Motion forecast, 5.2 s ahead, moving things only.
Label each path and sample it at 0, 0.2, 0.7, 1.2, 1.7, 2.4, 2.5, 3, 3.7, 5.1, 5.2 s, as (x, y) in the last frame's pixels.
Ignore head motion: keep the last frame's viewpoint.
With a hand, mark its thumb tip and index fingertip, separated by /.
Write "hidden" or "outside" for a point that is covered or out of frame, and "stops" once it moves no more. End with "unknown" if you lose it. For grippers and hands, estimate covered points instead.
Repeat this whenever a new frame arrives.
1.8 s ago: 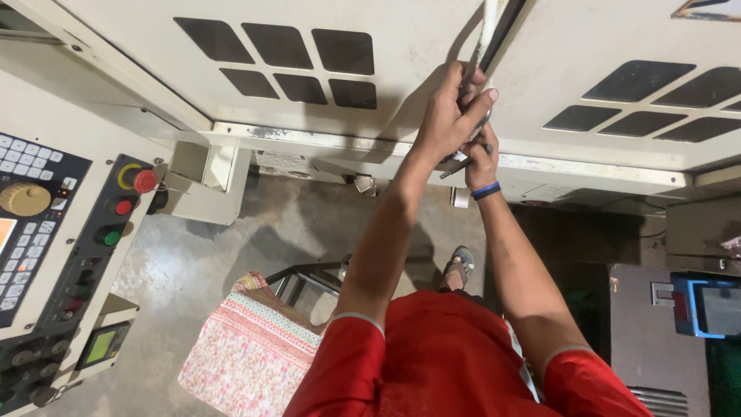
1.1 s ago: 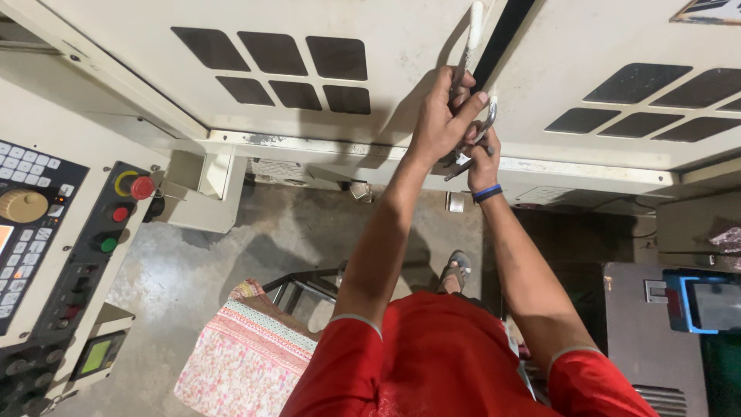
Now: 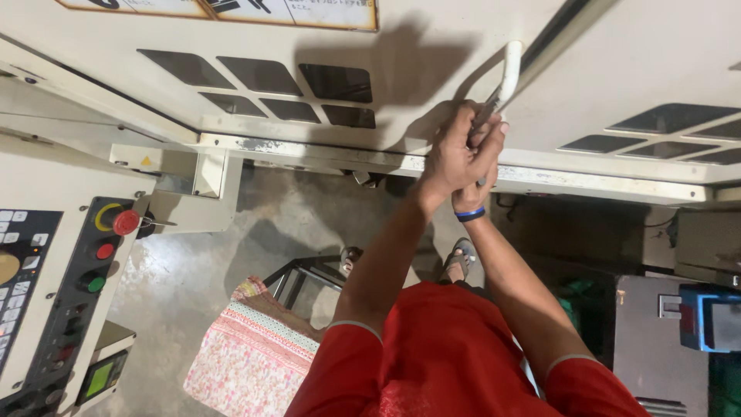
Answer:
left hand: (501, 127)/(487, 114) (505, 126)/(491, 115) (507, 121)/(494, 113) (502, 119)/(488, 122) (506, 127)/(490, 117) (504, 140)/(496, 109) (504, 142)/(495, 110) (504, 142)/(491, 108) (501, 142)/(489, 115) (500, 135)/(490, 107) (500, 135)/(491, 107)
right hand: (468, 161)/(477, 135) (466, 156)/(475, 132) (481, 134)/(471, 122) (478, 136)/(462, 123) (484, 142)/(474, 121) (469, 169)/(481, 132) (470, 168)/(480, 134) (467, 170)/(472, 135) (466, 178)/(481, 127) (466, 167)/(481, 126) (466, 167)/(481, 125)

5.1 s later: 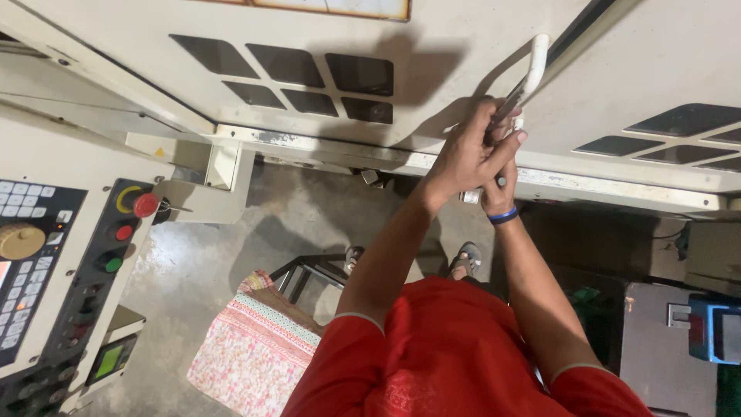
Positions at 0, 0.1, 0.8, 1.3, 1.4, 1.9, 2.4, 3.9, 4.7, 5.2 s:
left hand: (520, 138)/(512, 109) (521, 137)/(512, 109) (527, 130)/(512, 119) (530, 131)/(520, 113) (528, 131)/(518, 110) (524, 130)/(515, 106) (525, 131)/(517, 108) (532, 128)/(513, 123) (525, 123)/(510, 118) (525, 122)/(510, 113)

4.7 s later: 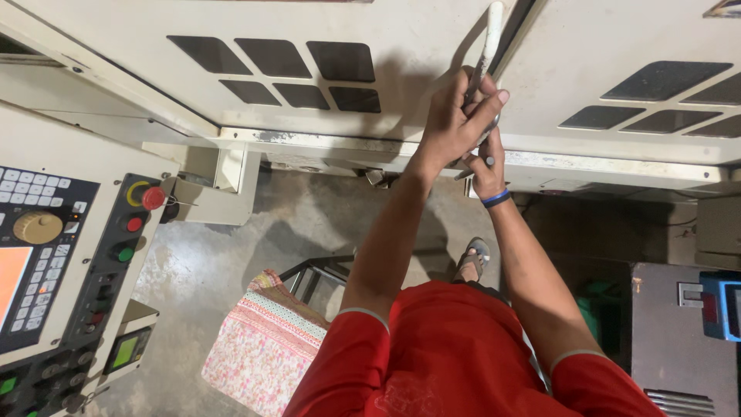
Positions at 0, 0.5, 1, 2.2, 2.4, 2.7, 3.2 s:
left hand: (502, 95)/(487, 91) (501, 93)/(487, 86) (503, 94)/(493, 83) (513, 91)/(502, 77) (510, 97)/(497, 81) (501, 97)/(493, 77) (497, 102)/(488, 81)
right hand: (467, 159)/(475, 114) (470, 150)/(477, 109) (473, 140)/(478, 113) (475, 139)/(483, 108) (473, 139)/(481, 111) (470, 148)/(482, 110) (469, 151)/(480, 108)

